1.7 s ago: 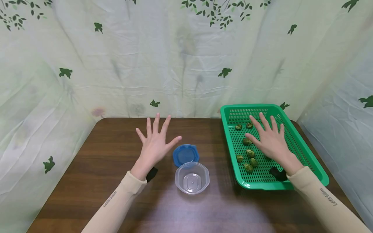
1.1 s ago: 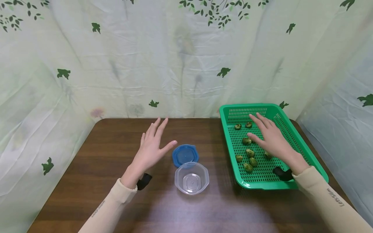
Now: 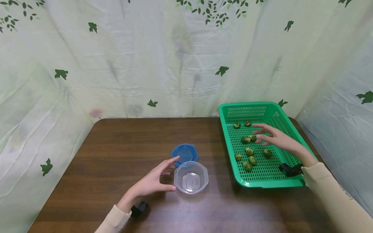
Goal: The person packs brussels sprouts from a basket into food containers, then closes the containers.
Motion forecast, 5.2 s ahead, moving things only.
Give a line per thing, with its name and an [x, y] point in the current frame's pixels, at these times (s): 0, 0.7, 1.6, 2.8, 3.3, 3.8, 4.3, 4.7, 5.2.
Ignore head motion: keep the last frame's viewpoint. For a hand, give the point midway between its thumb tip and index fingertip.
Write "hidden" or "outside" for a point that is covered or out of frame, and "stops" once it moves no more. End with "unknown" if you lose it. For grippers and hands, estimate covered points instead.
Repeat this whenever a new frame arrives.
green brussels sprout: [249, 151] [249, 151] [249, 152] [249, 141] [238, 144] [221, 153] [206, 164] [199, 170] [193, 179]
left hand: [173, 172] [178, 178] [180, 178] stops
right hand: [249, 131] [246, 141] [242, 149] [243, 139] [232, 142] [215, 151] [199, 162] [192, 168] [185, 178]

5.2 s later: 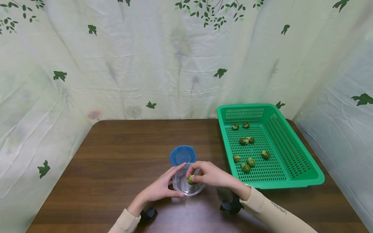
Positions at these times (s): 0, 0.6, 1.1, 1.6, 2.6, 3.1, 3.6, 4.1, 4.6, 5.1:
green brussels sprout: [191, 180] [186, 184] [184, 187] stops
right hand: [184, 179] [179, 183] [181, 182] [188, 173] [221, 151] [234, 145] [240, 146] [243, 153] [244, 158] [243, 154]

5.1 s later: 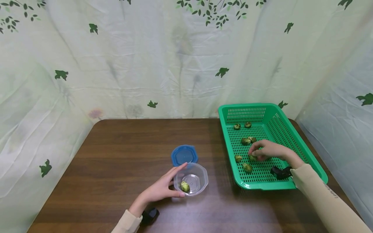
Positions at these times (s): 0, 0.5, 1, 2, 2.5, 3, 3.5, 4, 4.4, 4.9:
green brussels sprout: [253, 157] [251, 151] [241, 149] [213, 163] [203, 172] [196, 180] [193, 185] [195, 186] stops
right hand: [245, 154] [243, 148] [234, 147] [206, 162] [195, 170] [188, 178] [185, 183] [186, 182] [193, 172] [213, 158]

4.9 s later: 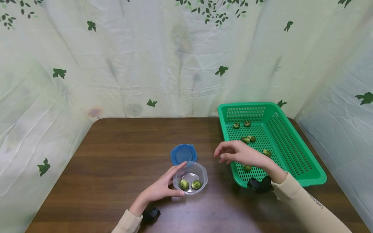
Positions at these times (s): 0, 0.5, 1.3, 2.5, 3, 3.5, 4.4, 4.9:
green brussels sprout: [247, 168] [247, 168] [247, 168] [247, 167] [247, 162] [248, 153] [239, 146] [229, 151]
right hand: [212, 157] [227, 150] [236, 149] [239, 164] [240, 160] [241, 151] [234, 144] [222, 149]

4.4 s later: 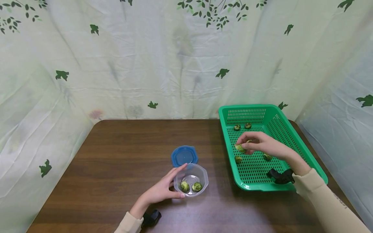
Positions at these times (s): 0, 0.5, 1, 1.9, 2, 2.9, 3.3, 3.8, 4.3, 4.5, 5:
green brussels sprout: [240, 148] [230, 153] [217, 158] [200, 170] [199, 171] [192, 176] stops
right hand: [234, 146] [223, 150] [211, 156] [194, 170] [193, 171] [193, 171] [201, 159] [214, 150] [222, 145] [226, 142] [233, 141]

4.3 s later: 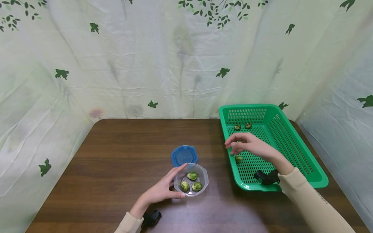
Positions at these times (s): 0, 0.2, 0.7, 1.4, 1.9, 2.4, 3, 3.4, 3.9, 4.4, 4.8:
green brussels sprout: [238, 159] [238, 159] [238, 159] [238, 159] [238, 159] [238, 158] [239, 155] [240, 149] [241, 144] [236, 144] [227, 149]
right hand: [223, 145] [226, 142] [234, 141] [235, 149] [232, 153] [232, 154] [235, 153] [234, 148] [235, 143] [231, 143] [222, 148]

